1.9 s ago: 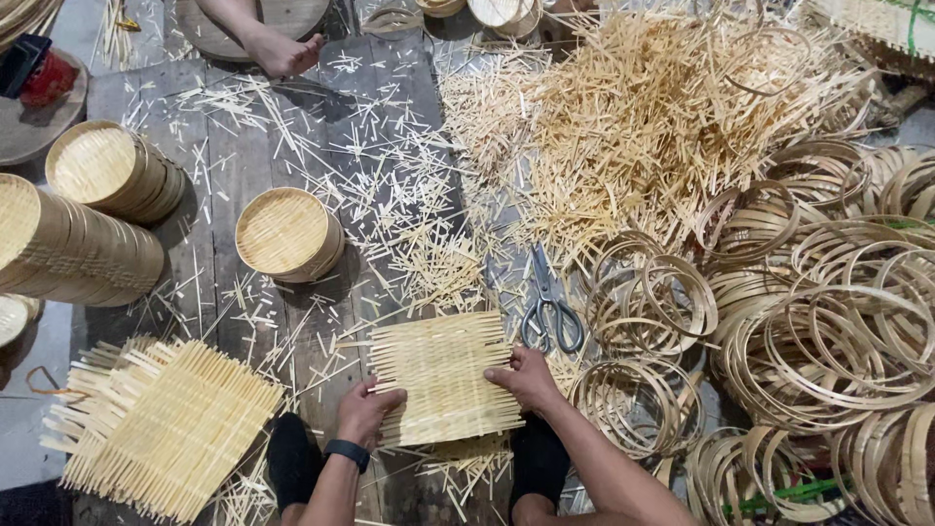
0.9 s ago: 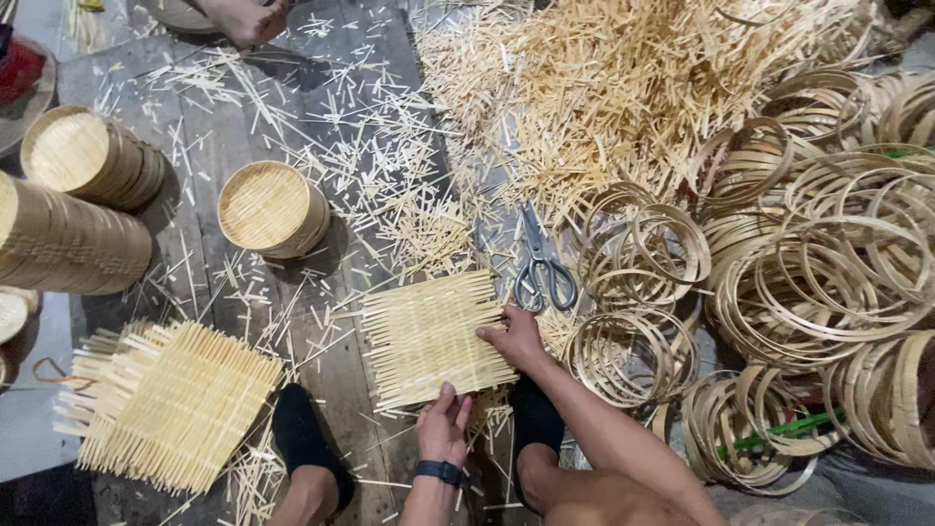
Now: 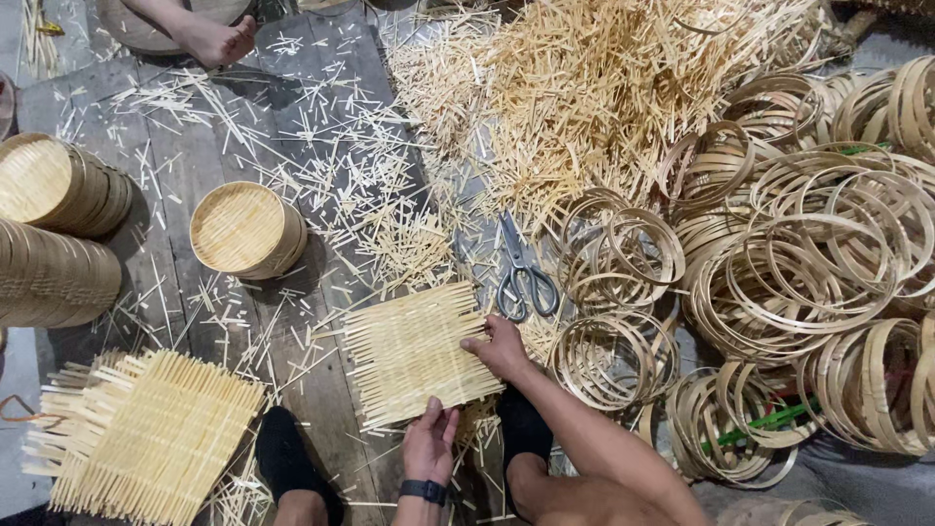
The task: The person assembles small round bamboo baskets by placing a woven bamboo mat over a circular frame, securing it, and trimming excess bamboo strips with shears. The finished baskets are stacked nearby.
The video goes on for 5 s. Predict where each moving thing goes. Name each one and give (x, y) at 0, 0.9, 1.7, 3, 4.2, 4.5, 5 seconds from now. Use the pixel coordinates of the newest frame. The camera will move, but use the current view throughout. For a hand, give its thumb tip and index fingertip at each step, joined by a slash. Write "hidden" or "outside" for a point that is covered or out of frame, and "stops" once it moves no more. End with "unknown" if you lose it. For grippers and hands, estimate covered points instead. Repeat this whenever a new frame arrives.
square woven bamboo mat: (419, 354) (410, 357) (407, 364) (438, 365) stops
thin bamboo hoop: hidden hidden hidden (621, 249) (463, 353) (457, 367) (469, 323)
left hand: (433, 403)/(434, 405) (428, 414)/(428, 416) (431, 419)/(425, 423) (500, 432)/(497, 427) (371, 329)/(396, 333) (389, 310)/(393, 336) (389, 342)/(417, 326)
right hand: (463, 344)/(471, 329) (459, 354)/(463, 340) (458, 357)/(461, 345) (624, 279)/(626, 275) (509, 279)/(491, 288) (475, 287)/(480, 311) (516, 252)/(514, 278)

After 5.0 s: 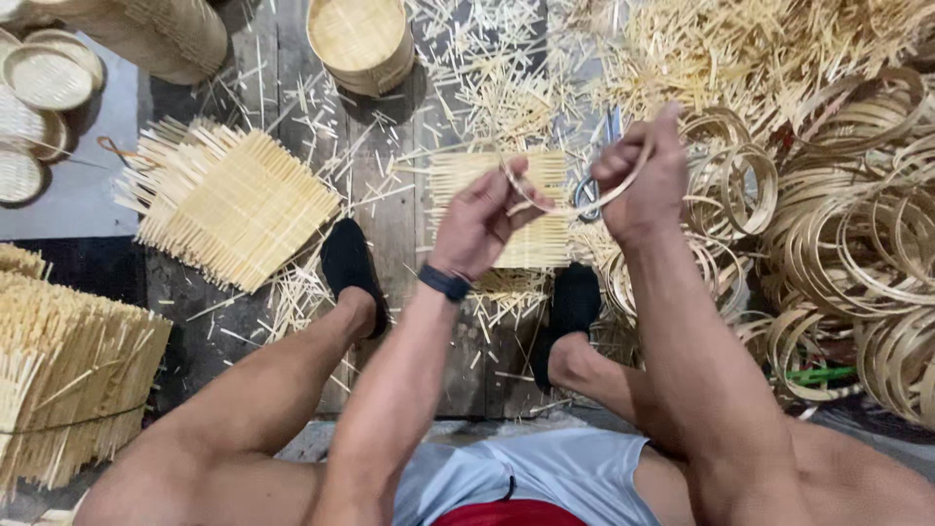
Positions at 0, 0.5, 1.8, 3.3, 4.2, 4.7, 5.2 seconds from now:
square woven bamboo mat: (500, 209) (500, 209) (500, 209) (500, 209) (500, 209) (534, 212) (531, 207)
thin bamboo hoop: (577, 168) (563, 275) (515, 212) (492, 225) (495, 229) (516, 225) (511, 222)
left hand: (488, 162)/(518, 158) (513, 142)/(522, 198) (454, 143)/(447, 165) (445, 225)/(436, 217) (452, 221)/(441, 214) (520, 173)/(520, 165) (515, 168)/(514, 163)
right hand: (664, 100)/(643, 133) (527, 200)/(540, 190) (588, 147)/(587, 198) (541, 221)/(545, 219) (539, 216)/(549, 213) (518, 264)/(524, 260) (508, 264)/(503, 284)

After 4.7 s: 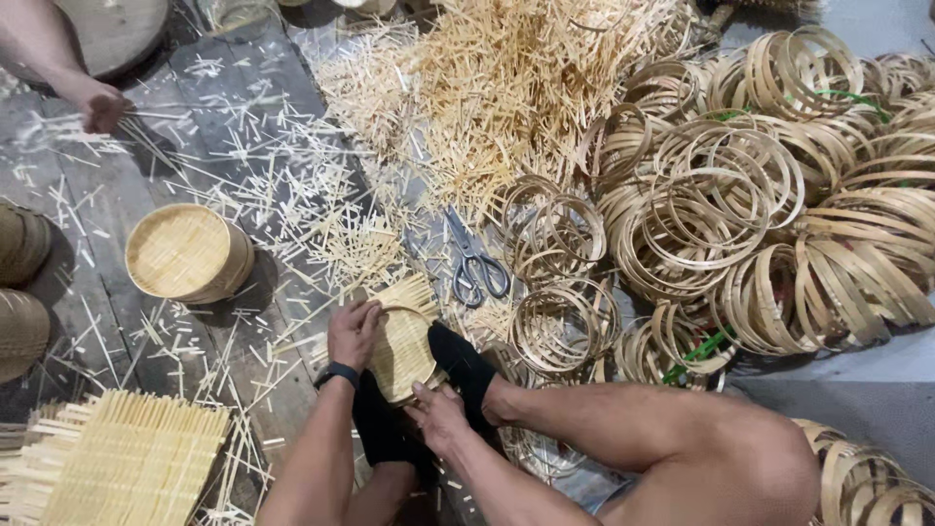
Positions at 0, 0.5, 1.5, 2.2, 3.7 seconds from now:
square woven bamboo mat: (396, 342) (391, 340) (390, 362) (381, 361) (344, 387)
gray metal shears: (472, 262) (472, 262) (472, 262) (472, 262) (399, 374)
left hand: (376, 312)/(374, 305) (370, 310)/(368, 306) (365, 321)/(369, 319) (382, 333)/(364, 325) (374, 423)/(344, 375)
right hand: (415, 386)/(420, 379) (406, 392)/(410, 412) (388, 317)/(398, 312) (397, 298)/(387, 303) (399, 389)/(414, 400)

